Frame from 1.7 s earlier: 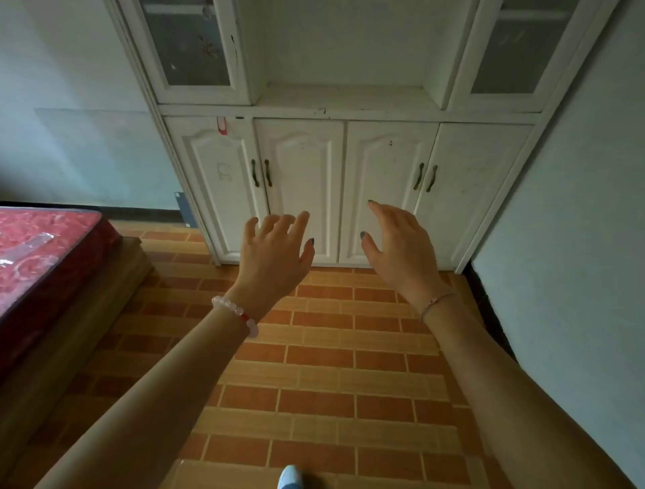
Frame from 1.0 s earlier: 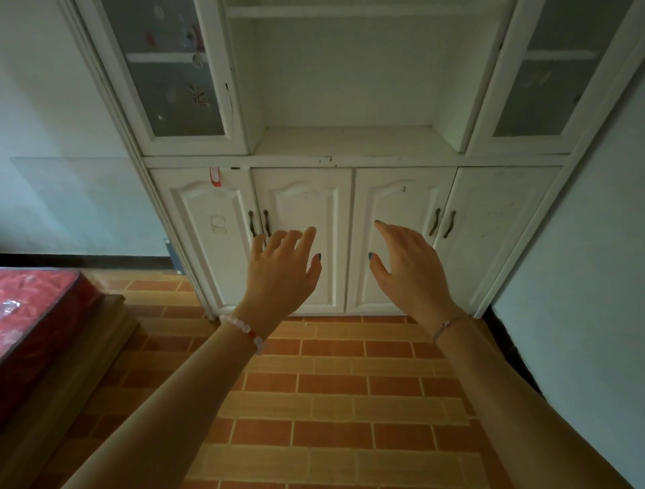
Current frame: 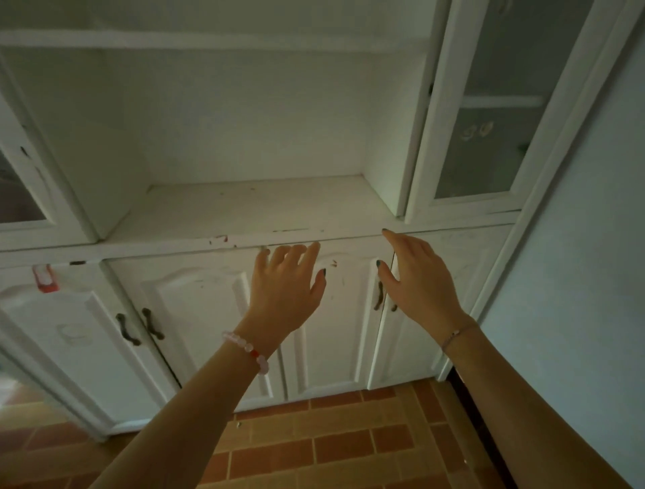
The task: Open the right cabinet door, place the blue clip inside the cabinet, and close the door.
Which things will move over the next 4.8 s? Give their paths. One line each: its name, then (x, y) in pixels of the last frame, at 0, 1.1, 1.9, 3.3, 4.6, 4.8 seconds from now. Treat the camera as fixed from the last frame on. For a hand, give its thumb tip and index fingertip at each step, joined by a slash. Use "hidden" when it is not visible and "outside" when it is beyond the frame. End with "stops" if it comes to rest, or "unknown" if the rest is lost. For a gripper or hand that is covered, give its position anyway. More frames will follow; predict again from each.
white glass cabinet door with cartoon figure stickers: (506, 106) (514, 3) (515, 7) outside outside outside
left hand: (320, 271)/(310, 253) (394, 125)/(389, 119) (400, 133)/(393, 130) (525, 171)/(508, 162) (452, 156)/(444, 148) (445, 162)/(436, 155)
right hand: (380, 262)/(386, 229) (444, 82)/(445, 60) (441, 88)/(439, 74) outside (516, 150)/(523, 135) (500, 158)/(504, 147)

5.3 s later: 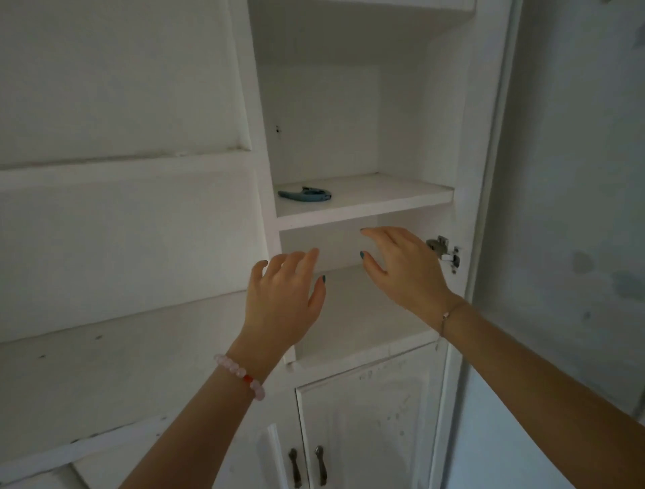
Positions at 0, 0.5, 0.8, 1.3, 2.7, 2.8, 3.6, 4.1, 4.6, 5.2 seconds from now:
blue plastic clip: (306, 194) (306, 194) (301, 192) (304, 194) (373, 325) (371, 333) (254, 401) (181, 357) (208, 333) (243, 308)
left hand: (317, 279)/(309, 262) (290, 261)/(276, 245) (280, 263)/(269, 248) (275, 268)/(265, 253) (323, 320)/(340, 316) (320, 329)/(338, 324) (193, 410)/(215, 399) (127, 348)/(149, 346) (168, 318)/(181, 324) (163, 311)/(167, 302)
right hand: (367, 254)/(367, 234) (317, 199)/(319, 180) (294, 198)/(315, 185) (298, 195)/(321, 195) (369, 354)/(391, 301) (367, 365)/(388, 313) (249, 435)/(264, 379) (161, 381)/(190, 340) (190, 341)/(216, 315) (231, 316)/(249, 304)

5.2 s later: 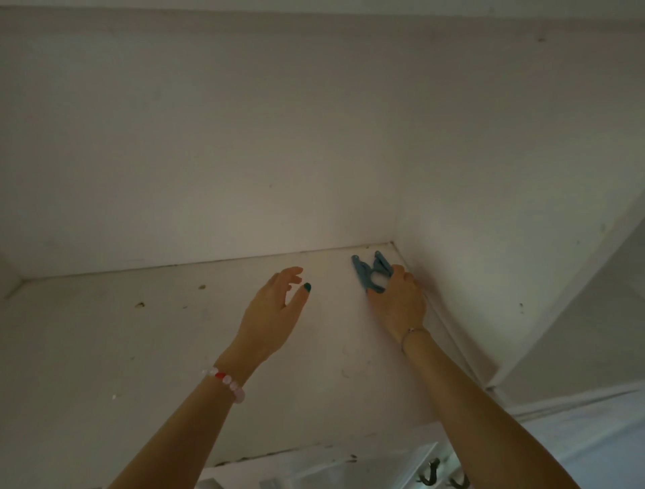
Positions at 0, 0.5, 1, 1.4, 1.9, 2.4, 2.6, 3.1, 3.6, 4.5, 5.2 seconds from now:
left hand: (305, 281)/(303, 264) (307, 309)/(297, 291) (321, 323)/(309, 287) (358, 377)/(346, 331) outside/(486, 439) outside unknown
right hand: (371, 287)/(391, 273) (367, 276)/(392, 257) (355, 323)/(379, 278) (420, 384)/(443, 331) outside unknown

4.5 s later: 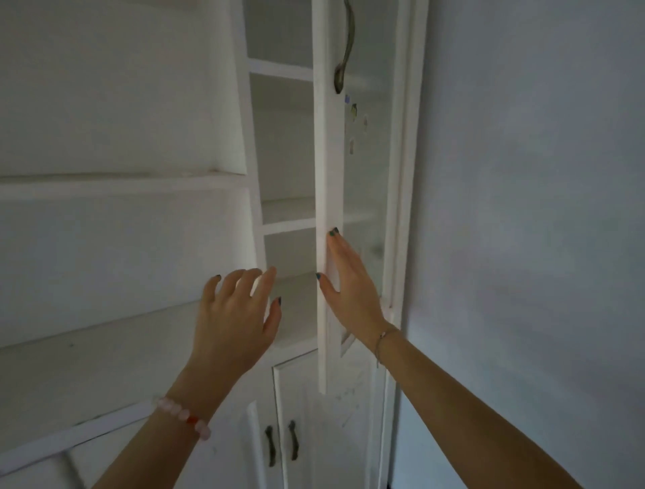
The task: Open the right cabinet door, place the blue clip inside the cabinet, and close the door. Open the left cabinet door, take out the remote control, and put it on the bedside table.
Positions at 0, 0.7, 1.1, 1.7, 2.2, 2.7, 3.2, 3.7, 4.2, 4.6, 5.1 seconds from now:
white glass cabinet door with cartoon figure stickers: (361, 166) (337, 159) (338, 160) (332, 159) (332, 161) (340, 171) (340, 171) hidden hidden hidden hidden
left hand: (272, 300)/(263, 281) (221, 310)/(212, 293) (221, 306)/(210, 290) (232, 289)/(223, 275) (224, 293)/(215, 277) (199, 302)/(184, 282) (75, 443)/(44, 414) unknown
right hand: (320, 270)/(333, 230) (267, 279)/(275, 226) (274, 270)/(275, 213) (268, 266)/(268, 208) (265, 261)/(266, 206) (251, 262)/(251, 249) (189, 369)/(186, 340) unknown

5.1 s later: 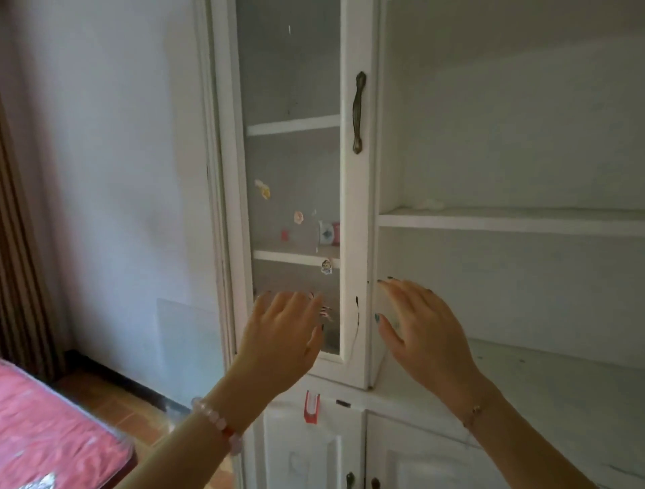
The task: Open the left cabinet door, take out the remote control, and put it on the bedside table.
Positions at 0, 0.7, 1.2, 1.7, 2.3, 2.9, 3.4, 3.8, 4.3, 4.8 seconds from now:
white glass cabinet door with striped fish sticker: (297, 171) (297, 171) (297, 171) (299, 143) (284, 174) (226, 177) (192, 180) (196, 175) (185, 270) (185, 270)
left hand: (320, 325)/(316, 307) (343, 303)/(351, 281) (347, 166)/(364, 140) (351, 140)/(363, 123) (298, 136)/(314, 117) (117, 119)/(135, 86) (15, 124)/(37, 99) (6, 133)/(31, 100) (11, 262)/(24, 226) (203, 357)/(220, 338)
right hand: (381, 313)/(383, 286) (370, 286)/(386, 270) (361, 245)/(377, 233) (366, 235)/(378, 220) (319, 242)/(329, 222) (175, 260)/(184, 224) (120, 283)/(133, 248) (105, 297)/(119, 264) (122, 328)/(137, 298) (253, 353)/(266, 329)

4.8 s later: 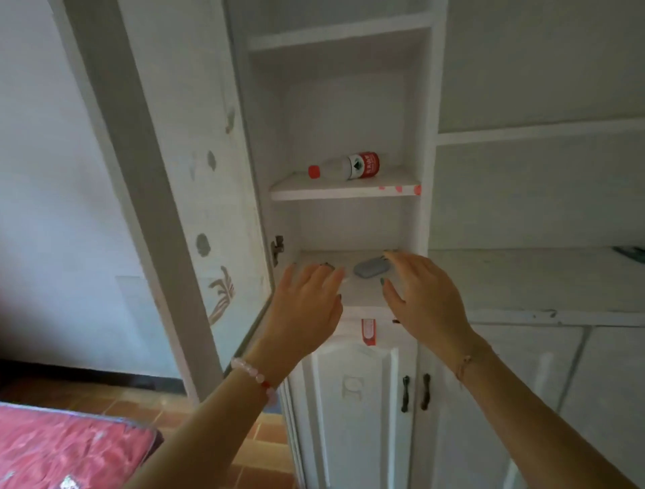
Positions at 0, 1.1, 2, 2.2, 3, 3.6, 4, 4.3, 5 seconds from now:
white remote control: (332, 271) (332, 271) (330, 268) (333, 263) (354, 287) (324, 364) outside hidden hidden
left hand: (335, 296)/(336, 276) (322, 284)/(319, 269) (314, 284)/(310, 278) (318, 274)/(313, 264) (322, 283)/(332, 280) (303, 373)/(301, 359) outside unknown
right hand: (387, 280)/(389, 256) (354, 277)/(355, 260) (336, 278)/(337, 268) (338, 272)/(341, 258) (357, 303)/(361, 282) (336, 379)/(327, 352) outside outside unknown

